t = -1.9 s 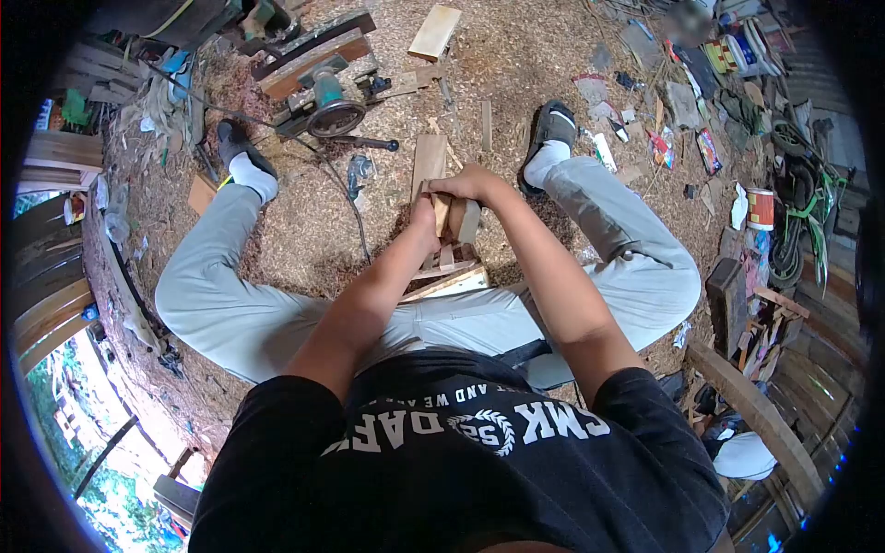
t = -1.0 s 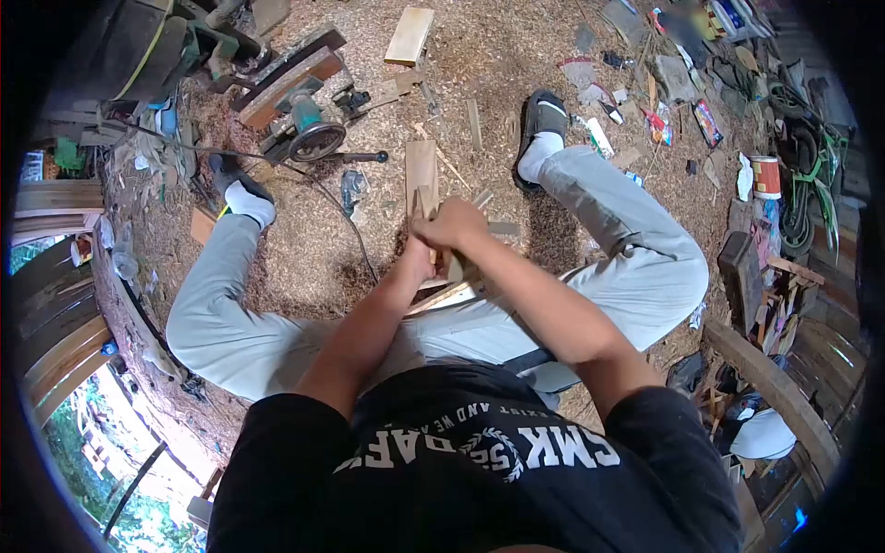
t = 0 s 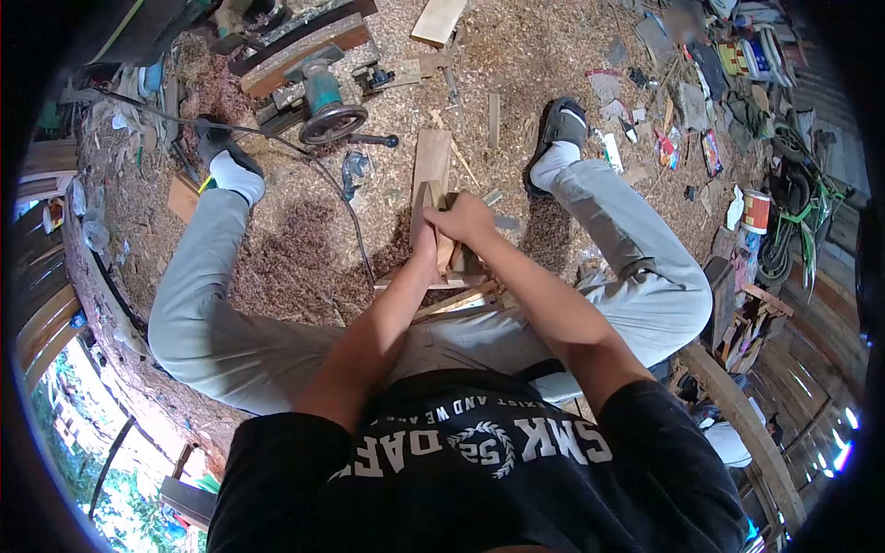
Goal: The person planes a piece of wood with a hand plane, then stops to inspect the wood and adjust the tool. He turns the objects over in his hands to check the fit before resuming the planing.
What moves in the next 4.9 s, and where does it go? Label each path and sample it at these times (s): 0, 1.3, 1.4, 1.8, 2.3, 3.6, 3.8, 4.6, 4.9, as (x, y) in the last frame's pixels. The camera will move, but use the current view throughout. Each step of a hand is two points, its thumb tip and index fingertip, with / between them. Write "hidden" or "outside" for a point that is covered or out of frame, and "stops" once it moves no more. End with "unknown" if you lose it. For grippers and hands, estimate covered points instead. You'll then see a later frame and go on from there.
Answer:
pale wooden block: (434, 228) (432, 223) (433, 224) (435, 224) (431, 223) (313, 175) (207, 158) (189, 32) (188, 41)
dark wooden hand plane with crossbar: (460, 247) (458, 248) (461, 248) (462, 243) (461, 239) (485, 155) stops
left hand: (430, 203)/(463, 220) (434, 208)/(461, 217) (432, 209)/(461, 218) (432, 206)/(460, 218) (428, 210)/(455, 219) (249, 174)/(351, 159) (122, 190)/(253, 110) (136, 66)/(223, 20) (138, 66)/(224, 35)
right hand: (430, 210)/(461, 211) (427, 218)/(460, 214) (427, 217)/(458, 216) (425, 205)/(461, 206) (421, 208)/(451, 207) (462, 17)/(448, 32) outside (266, 128)/(227, 66) (234, 171)/(183, 84)

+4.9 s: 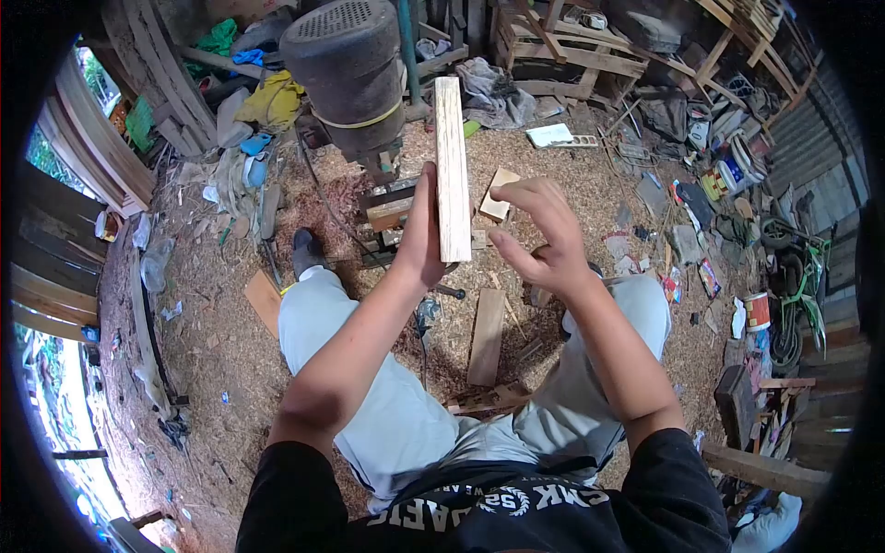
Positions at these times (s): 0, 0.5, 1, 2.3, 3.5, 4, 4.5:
pale wooden block: (451, 171) (478, 196) (491, 182) (505, 168) (518, 160) (528, 157) (534, 169)
left hand: (421, 164)/(464, 179) (445, 182)/(494, 183) (474, 183)/(477, 163) (465, 186)/(442, 146) (444, 178)/(440, 165) (468, 192)/(471, 173) (490, 216)/(490, 176)
right hand: (497, 234)/(501, 194) (525, 211)/(542, 156) (507, 224)/(528, 153) (531, 194)/(533, 166) (528, 176)/(590, 143) (539, 175)/(591, 131) (545, 175)/(573, 139)

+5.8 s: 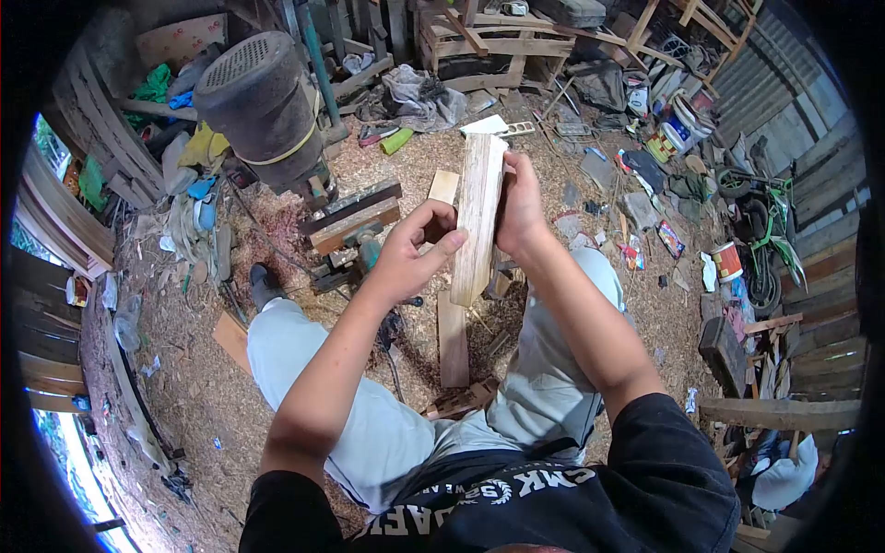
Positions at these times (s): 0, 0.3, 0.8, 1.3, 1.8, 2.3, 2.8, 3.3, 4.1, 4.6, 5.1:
pale wooden block: (477, 217) (447, 201) (393, 200) (390, 248) (391, 249) (386, 258) (363, 274) (332, 286) (342, 250) (334, 260) (307, 274)
dark wooden hand plane with crossbar: (498, 282) (498, 282) (498, 282) (498, 282) (492, 269) (483, 275) (421, 216) (385, 250) (349, 288) (351, 266) (372, 250)
left hand: (464, 238)/(454, 227) (435, 210)/(431, 197) (385, 199)/(410, 200) (383, 236)/(405, 244) (383, 239)/(411, 246) (377, 245)/(402, 256) (358, 263)/(379, 272) (321, 274)/(349, 283) (316, 240)/(360, 248) (300, 244)/(347, 247) (292, 262)/(323, 262)
right hand: (509, 152)/(469, 160) (478, 151)/(469, 157) (446, 188)/(439, 184) (470, 246)/(479, 232) (496, 294)/(496, 255) (492, 277)/(498, 272) (445, 224)/(446, 222) (432, 248)/(437, 230) (387, 223)/(389, 239) (382, 274)/(404, 234) (412, 239)/(414, 250)

